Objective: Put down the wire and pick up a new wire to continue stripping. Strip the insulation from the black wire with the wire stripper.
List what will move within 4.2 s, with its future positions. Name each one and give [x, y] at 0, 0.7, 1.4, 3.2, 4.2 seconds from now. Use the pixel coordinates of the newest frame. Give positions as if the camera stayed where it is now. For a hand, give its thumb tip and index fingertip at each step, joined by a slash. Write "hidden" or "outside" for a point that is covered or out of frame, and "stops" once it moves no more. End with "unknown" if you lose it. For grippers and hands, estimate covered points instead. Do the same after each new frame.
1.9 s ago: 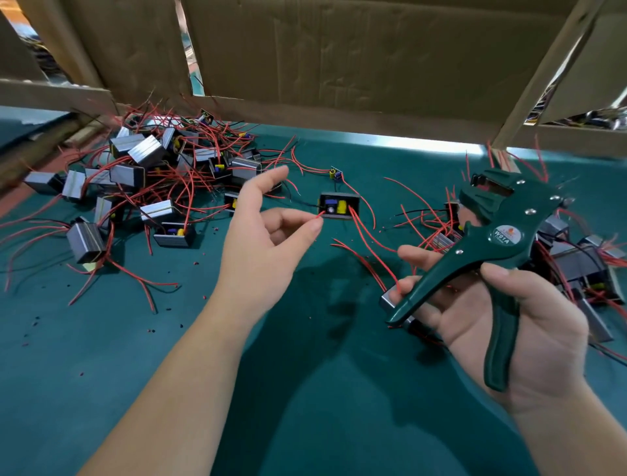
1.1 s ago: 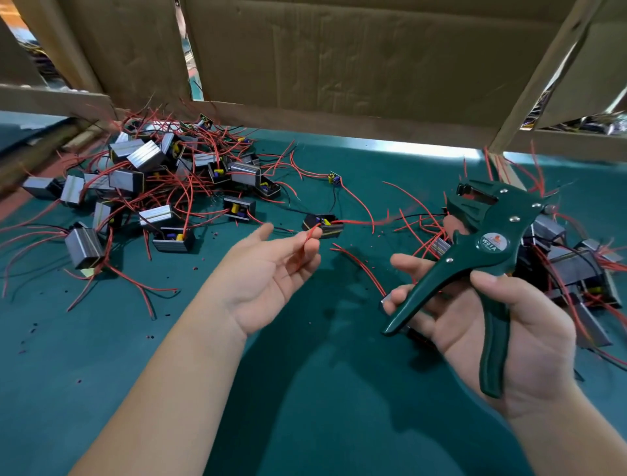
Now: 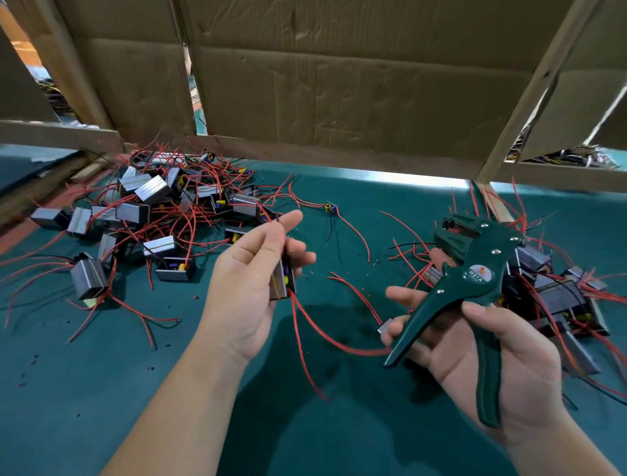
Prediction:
green wire stripper: [472, 283] [398, 315] [403, 326] stops
metal module with red and black wires: [281, 278] [310, 303] [302, 285] hidden hidden
left hand: [283, 230]/[306, 220] [327, 257]/[339, 257] [340, 259]/[344, 262] [337, 268]/[341, 269] [343, 280]/[342, 267]
right hand: [465, 316]/[416, 250] [410, 353]/[341, 331] [383, 365]/[362, 357] [394, 375]/[362, 370] [381, 359]/[367, 369]

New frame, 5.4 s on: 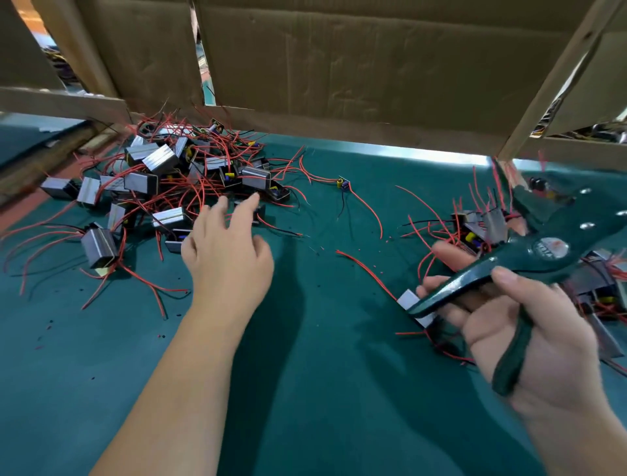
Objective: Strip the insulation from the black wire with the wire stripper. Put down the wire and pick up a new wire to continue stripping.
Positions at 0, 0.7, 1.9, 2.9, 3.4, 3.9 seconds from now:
green wire stripper: [539, 257] [445, 283] [413, 300] [424, 295] [416, 295] hidden
metal module with red and black wires: hidden [302, 271] [306, 258] [304, 257] [303, 257] hidden
left hand: [252, 236]/[252, 192] [311, 225]/[312, 232] [351, 242]/[355, 235] [357, 256]/[359, 262] [346, 250]/[349, 249] unknown
right hand: [488, 275]/[465, 249] [419, 328]/[362, 276] [407, 351]/[356, 334] [384, 314]/[383, 341] [429, 330]/[369, 319] unknown

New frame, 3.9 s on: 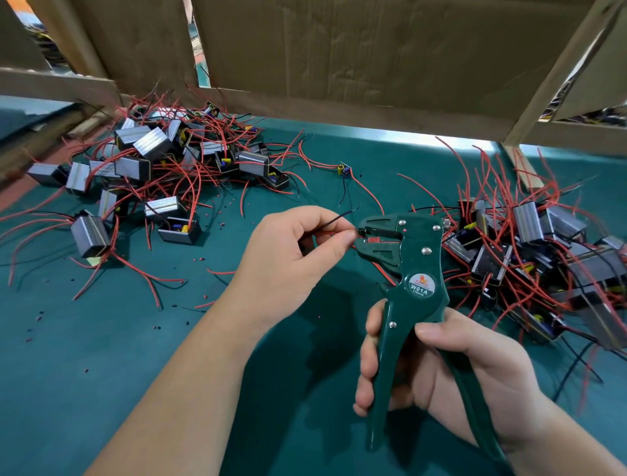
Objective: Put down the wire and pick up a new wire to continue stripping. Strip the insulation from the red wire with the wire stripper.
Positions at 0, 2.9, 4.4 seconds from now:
green wire stripper: hidden [463, 264] [434, 290]
metal module with red and black wires: [179, 231] [318, 293] hidden

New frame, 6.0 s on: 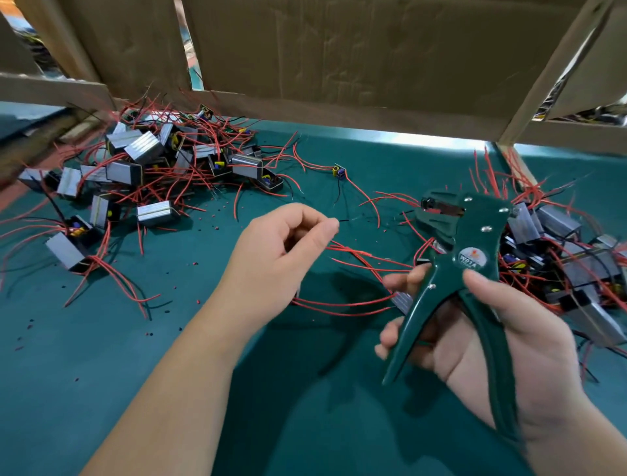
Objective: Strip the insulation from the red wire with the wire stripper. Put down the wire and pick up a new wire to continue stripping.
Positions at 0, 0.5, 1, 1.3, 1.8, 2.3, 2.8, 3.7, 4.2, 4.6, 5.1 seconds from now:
green wire stripper: [464, 268] [443, 285] [426, 297] [426, 301] [437, 288] [490, 271] [419, 291] [512, 263] [501, 271] [481, 276] [457, 283]
metal module with red and black wires: [296, 290] [297, 287] [302, 277] [306, 271] [310, 262] [317, 268] [364, 264] hidden hidden hidden hidden
tangled pile of wired modules: [155, 173] [155, 173] [155, 173] [155, 173] [155, 173] [155, 173] [155, 173] [155, 173] [155, 173] [171, 156] [167, 192]
left hand: [335, 222]/[334, 239] [345, 224]/[342, 234] [352, 237]/[358, 233] [356, 241]/[363, 240] [346, 263]/[354, 237] [325, 247]/[332, 245] [356, 247]/[348, 253] [209, 238]/[173, 208] [210, 176]/[147, 121] [219, 177]/[183, 125] [208, 214]/[191, 172]

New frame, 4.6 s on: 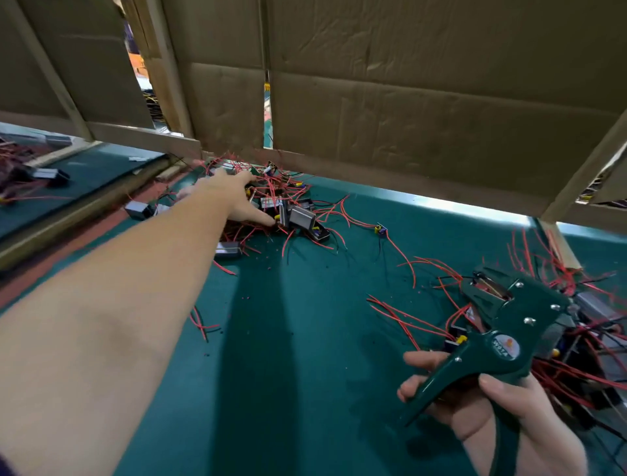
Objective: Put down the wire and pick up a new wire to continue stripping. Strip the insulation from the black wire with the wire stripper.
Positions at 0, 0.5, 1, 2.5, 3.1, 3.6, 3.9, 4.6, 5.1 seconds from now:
green wire stripper: [505, 358] [483, 360] [486, 358] [487, 361] [499, 361] [509, 364] [532, 361] [513, 361] [508, 357]
tangled pile of wired modules: [245, 208] [238, 237] [233, 259] [243, 259] stops
metal module with red and black wires: hidden hidden hidden hidden [256, 208] [363, 327] [370, 361] hidden hidden
left hand: [277, 225]/[253, 179] [264, 257]/[255, 219] [205, 211]/[147, 192] [275, 256]/[246, 257] [278, 193]/[283, 163] [368, 285]/[389, 274] [409, 325]/[410, 327] [407, 324]/[409, 325] [399, 322]/[401, 325]

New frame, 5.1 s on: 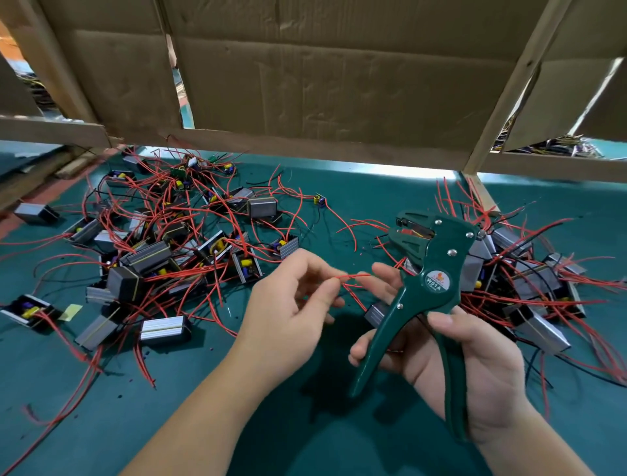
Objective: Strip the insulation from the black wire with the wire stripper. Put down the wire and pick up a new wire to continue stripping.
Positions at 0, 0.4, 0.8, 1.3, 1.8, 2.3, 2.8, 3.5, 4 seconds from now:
green wire stripper: [430, 290] [385, 316] [393, 320] [398, 324] [398, 327] [392, 313] [388, 325] [425, 285] [383, 288]
metal module with red and black wires: hidden [274, 324] hidden hidden hidden hidden hidden hidden [238, 331]
left hand: [336, 280]/[337, 283] [287, 247]/[290, 257] [315, 260]/[321, 249] [327, 263]/[334, 256] [325, 265]/[334, 259] [304, 281]/[309, 231] [330, 295]/[334, 263] [278, 245]/[294, 259] [248, 229]/[267, 235]
right hand: [426, 325]/[362, 275] [391, 359]/[331, 331] [385, 359]/[329, 335] [376, 358]/[341, 340] [375, 347]/[354, 363] [387, 330]/[357, 361] [364, 343]/[349, 367] [434, 262]/[369, 264] [421, 372]/[354, 318]

